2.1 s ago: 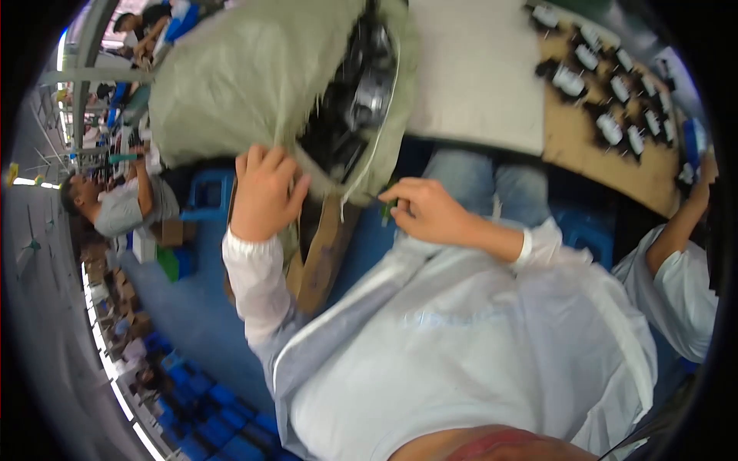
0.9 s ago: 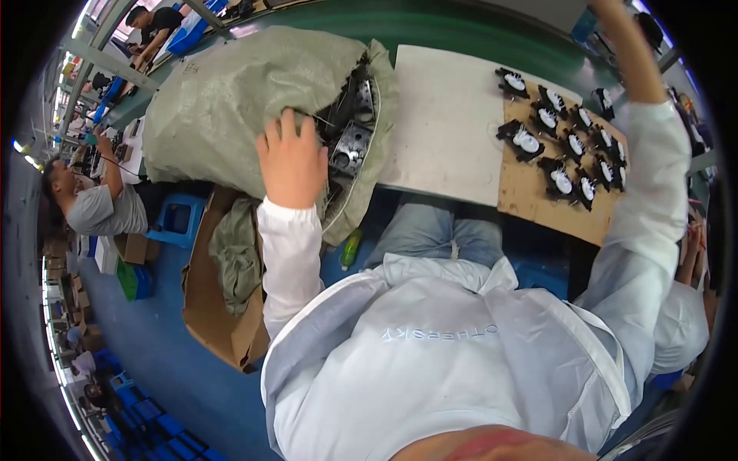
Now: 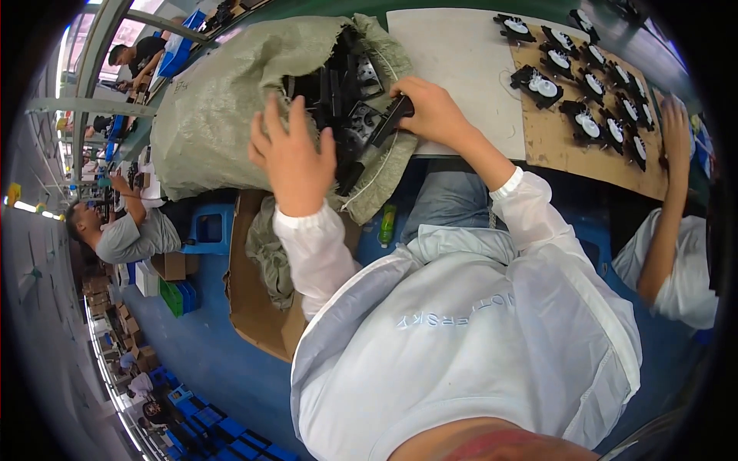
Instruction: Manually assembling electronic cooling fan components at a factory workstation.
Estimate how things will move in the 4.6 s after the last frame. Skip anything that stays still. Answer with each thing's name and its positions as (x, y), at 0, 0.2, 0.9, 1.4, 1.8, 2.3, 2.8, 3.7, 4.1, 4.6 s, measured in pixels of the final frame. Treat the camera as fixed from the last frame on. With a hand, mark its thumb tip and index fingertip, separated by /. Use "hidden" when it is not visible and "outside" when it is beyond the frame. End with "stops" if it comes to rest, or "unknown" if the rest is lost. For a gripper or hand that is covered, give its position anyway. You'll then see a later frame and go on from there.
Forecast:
black plastic cover: (386, 127) (410, 92) (636, 94) (611, 99) (593, 30) (583, 12) (573, 9) (522, 24) (495, 23) outside
black base with white gears: (514, 29) (514, 29) (513, 30) outside (509, 25) (530, 32) (531, 34) (511, 38) (495, 33) outside
left hand: (328, 134)/(301, 100) (385, 130)/(364, 93) (508, 54)/(495, 57) outside outside (487, 6)/(506, 16) (489, 17)/(505, 26) (486, 30)/(497, 37) (508, 67)/(498, 46) (414, 69)/(390, 53)
right hand: (401, 116)/(398, 94) (419, 113)/(422, 95) (595, 118)/(574, 82) (569, 143)/(568, 95) (576, 81)/(554, 39) (562, 76)/(556, 19) (556, 74)/(551, 21) (539, 73)/(530, 28) (544, 43)/(538, 13) outside

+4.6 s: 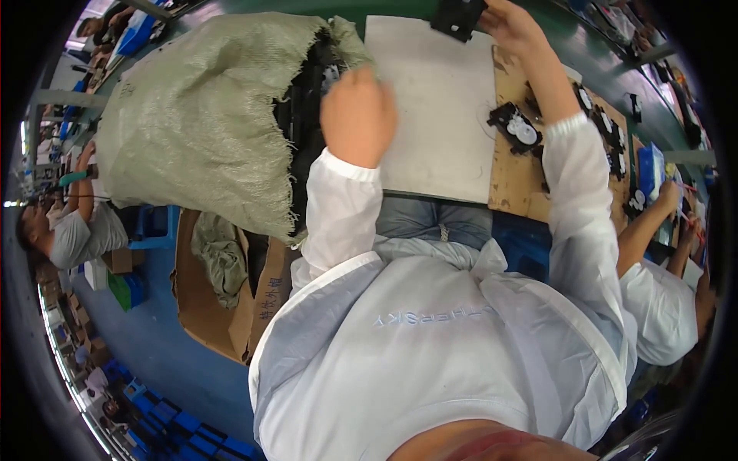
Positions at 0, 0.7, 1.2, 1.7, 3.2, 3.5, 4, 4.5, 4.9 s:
black plastic cover: (459, 15) (493, 6) (517, 2) stops
black base with white gears: (457, 18) (491, 8) (515, 3) stops
black plastic cover: hidden (310, 91) (450, 90) (568, 175) (544, 131) (538, 119) (533, 117) (523, 117) (514, 118)
black base with white gears: (517, 128) (517, 128) (517, 128) (517, 128) (506, 121) (499, 118) stops
left hand: (389, 91)/(367, 68) (298, 106)/(282, 84) (415, 71)/(407, 57) (503, 164)/(497, 160) (457, 76)/(470, 97) (453, 66)/(464, 90) (463, 66)/(474, 86) (463, 73)/(471, 84) (468, 74)/(469, 85)
right hand: (479, 6)/(457, 2) (435, 66)/(418, 54) (454, 100)/(453, 92) (528, 181)/(561, 173) (534, 152)/(543, 99) (526, 141)/(535, 87) (524, 142)/(527, 88) (524, 131)/(509, 89) (520, 129)/(505, 89)

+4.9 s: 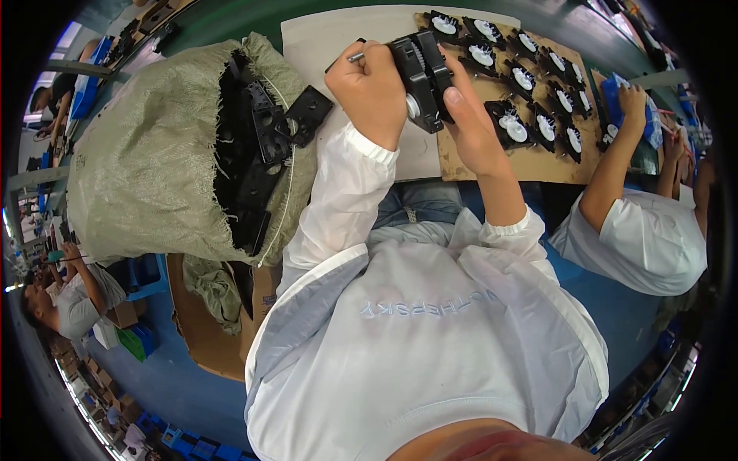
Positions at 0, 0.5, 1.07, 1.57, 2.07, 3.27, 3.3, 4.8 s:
black plastic cover: (435, 76) (421, 61) (422, 75) outside outside outside stops
black base with white gears: (414, 83) (412, 68) (420, 90) outside outside outside stops
black plastic cover: (353, 62) (353, 62) (353, 62) (371, 52) (398, 48) (493, 86) (488, 83) (471, 67)
black base with white gears: (443, 25) (443, 25) (443, 25) (443, 25) (443, 25) (411, 43) (407, 46) (430, 68)
left hand: (377, 46)/(384, 56) (430, 89)/(379, 29) (434, 120)/(416, 71) (396, 75)/(368, 48) (386, 73)/(377, 39) (384, 12)/(383, 10) (376, 12)/(379, 11) (382, 24)/(399, 28)
right hand: (449, 86)/(425, 49) (481, 69)/(452, 27) (467, 67)/(450, 43) outside outside (486, 112)/(491, 66) (476, 111)/(489, 63) (485, 94)/(477, 75)

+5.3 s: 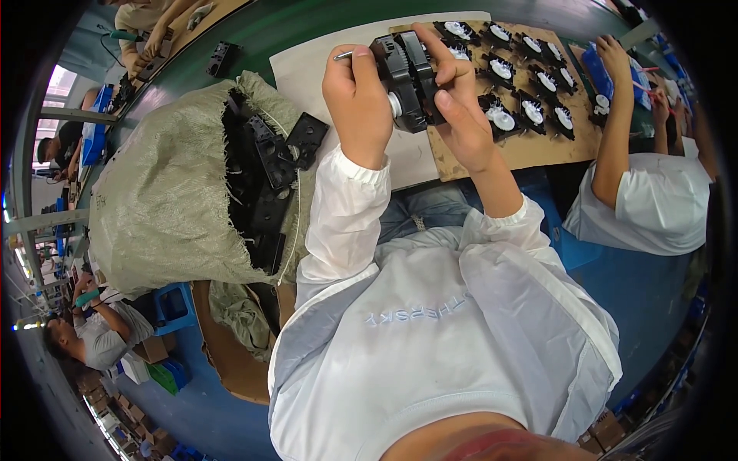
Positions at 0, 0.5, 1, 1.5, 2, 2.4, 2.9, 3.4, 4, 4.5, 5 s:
black plastic cover: (421, 76) (416, 86) (418, 97) outside outside stops
black base with white gears: (398, 83) (412, 96) (414, 108) (394, 4) outside stops
black plastic cover: (304, 141) (304, 141) (304, 141) (275, 142) (354, 79) (502, 92) (533, 118) (492, 106) (457, 122) (455, 115) (451, 112)
black base with white gears: hidden (411, 45) (411, 45) (411, 45) (411, 45) (411, 45) (402, 40) (389, 67) (383, 97) (415, 110) (418, 113)
left hand: (367, 54)/(373, 53) (436, 110)/(413, 79) (432, 131)/(414, 99) (337, 125)/(311, 103) (375, 86)/(337, 61) (443, 78)/(426, 72) (398, 61)/(390, 68) (357, 37)/(360, 36) (335, 59)/(355, 61) (382, 64)/(396, 71) (388, 64)/(400, 72)
right hand: (437, 95)/(434, 78) (453, 80)/(454, 39) (454, 99)/(444, 66) outside outside (519, 85)/(499, 70) (562, 137)/(549, 104) (503, 127)/(483, 75) (459, 132)/(438, 82) (487, 69)/(434, 43) (463, 61)/(427, 49)

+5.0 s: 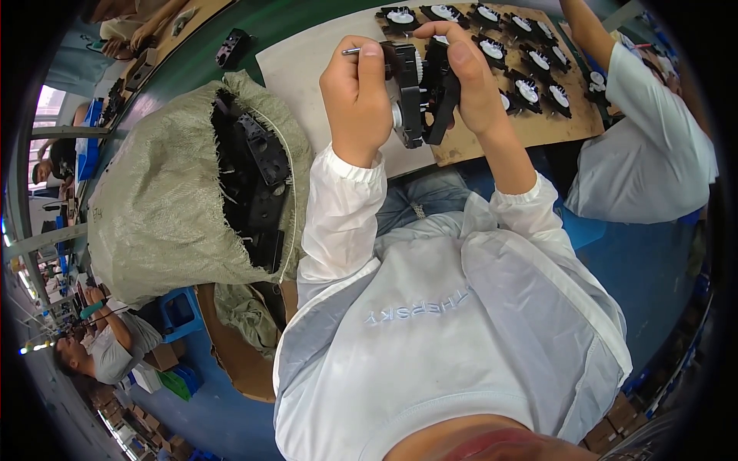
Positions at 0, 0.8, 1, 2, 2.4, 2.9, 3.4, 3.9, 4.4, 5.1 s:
black plastic cover: (443, 90) (442, 81) (428, 77) outside outside (145, 98) stops
black base with white gears: (408, 95) (423, 82) (413, 79) outside outside (145, 100) stops
black plastic cover: (264, 150) (264, 150) (264, 150) (267, 116) (246, 132) (474, 53) (507, 87) (463, 68) (436, 52) (432, 55)
black base with white gears: (399, 18) (399, 18) (399, 18) (399, 18) (399, 18) (399, 18) (395, 15) (349, 33) (407, 60) (402, 64)
left hand: (374, 48)/(388, 56) (420, 68)/(410, 56) (427, 103)/(398, 62) (287, 148)/(271, 151) (265, 154)/(241, 145) (414, 48)/(407, 41) (391, 34)/(384, 40) (320, 11)/(330, 12) (347, 25)/(368, 29) (350, 26)/(370, 33)
right hand: (452, 40)/(414, 32) (439, 36)/(422, 44) (435, 42)/(429, 60) outside outside (487, 55)/(464, 41) (523, 76)/(481, 48) (468, 90)/(440, 58) (452, 65)/(431, 18) (448, 64)/(425, 6)

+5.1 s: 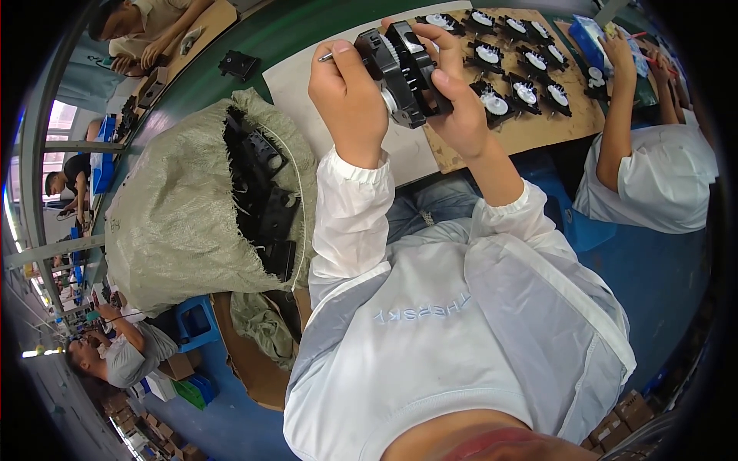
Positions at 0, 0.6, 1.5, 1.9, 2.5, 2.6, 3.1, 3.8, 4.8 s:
black plastic cover: (420, 67) (412, 78) (371, 41) outside (338, 4) stops
black base with white gears: (390, 78) (389, 85) (363, 48) outside (338, 7) stops
black plastic cover: hidden (259, 153) (259, 153) (260, 156) (326, 96) (385, 84) (521, 136) (494, 98) (451, 89)
black base with white gears: hidden hidden hidden hidden hidden hidden (385, 40) (360, 77) (407, 96)
left hand: (343, 45)/(364, 50) (348, 60)/(363, 60) (367, 89)/(344, 69) (266, 182)/(253, 180) (355, 134)/(343, 105) (399, 129)/(396, 105) (392, 63)/(382, 69) (320, 47)/(333, 44) (367, 60)/(385, 60)
right hand: (436, 74)/(411, 19) (422, 82)/(396, 39) outside/(355, 17) outside (325, 82)/(314, 109) (390, 63)/(360, 81) (542, 122)/(499, 102) (491, 114)/(489, 68) (459, 72)/(449, 32)

